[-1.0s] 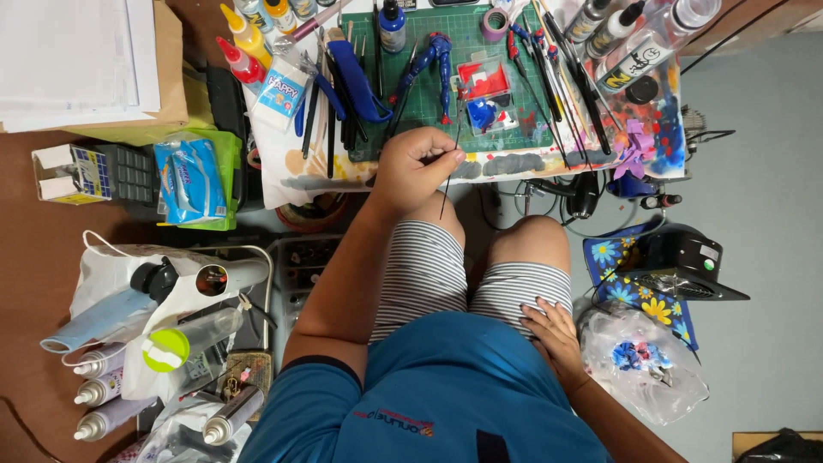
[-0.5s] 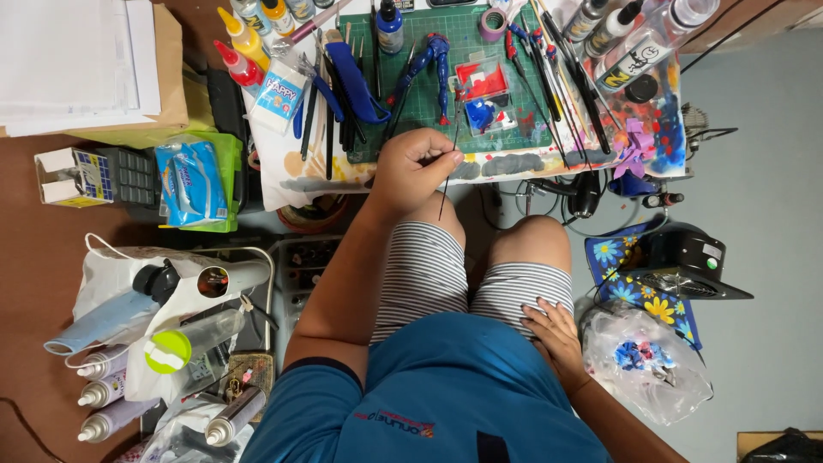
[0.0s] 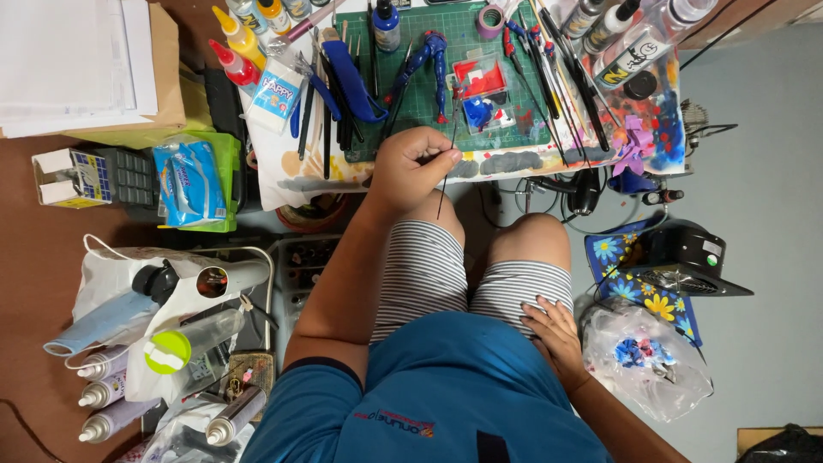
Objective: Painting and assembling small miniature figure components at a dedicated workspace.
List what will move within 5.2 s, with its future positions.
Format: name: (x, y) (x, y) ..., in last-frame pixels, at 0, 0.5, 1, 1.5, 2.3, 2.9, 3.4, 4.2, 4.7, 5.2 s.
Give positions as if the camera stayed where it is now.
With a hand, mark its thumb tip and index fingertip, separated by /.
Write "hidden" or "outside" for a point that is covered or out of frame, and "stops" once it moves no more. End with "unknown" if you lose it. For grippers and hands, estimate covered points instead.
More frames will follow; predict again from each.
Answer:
left hand: (453, 152)/(445, 165) (454, 153)/(445, 164) (454, 153)/(444, 165) (454, 153)/(444, 165) (455, 156)/(455, 152) stops

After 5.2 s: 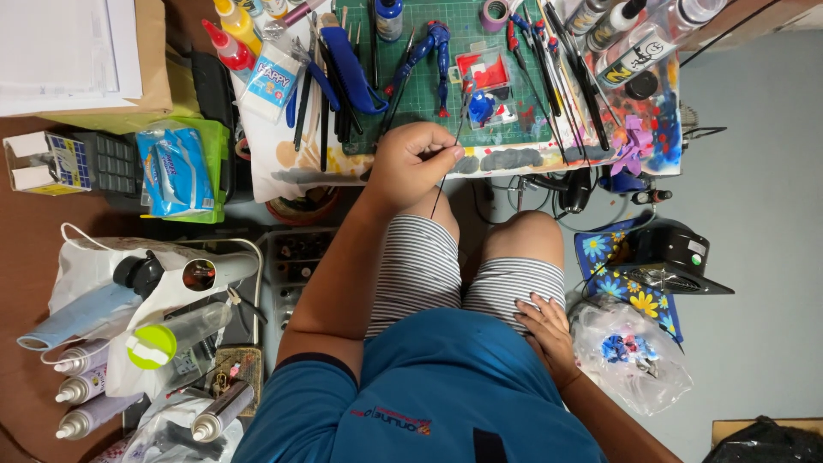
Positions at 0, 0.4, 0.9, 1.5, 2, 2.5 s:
right hand: (523, 333)/(514, 316) (522, 334)/(515, 316) (522, 333)/(515, 316) (522, 333)/(515, 316) (521, 333)/(514, 316) (531, 243)/(530, 225)

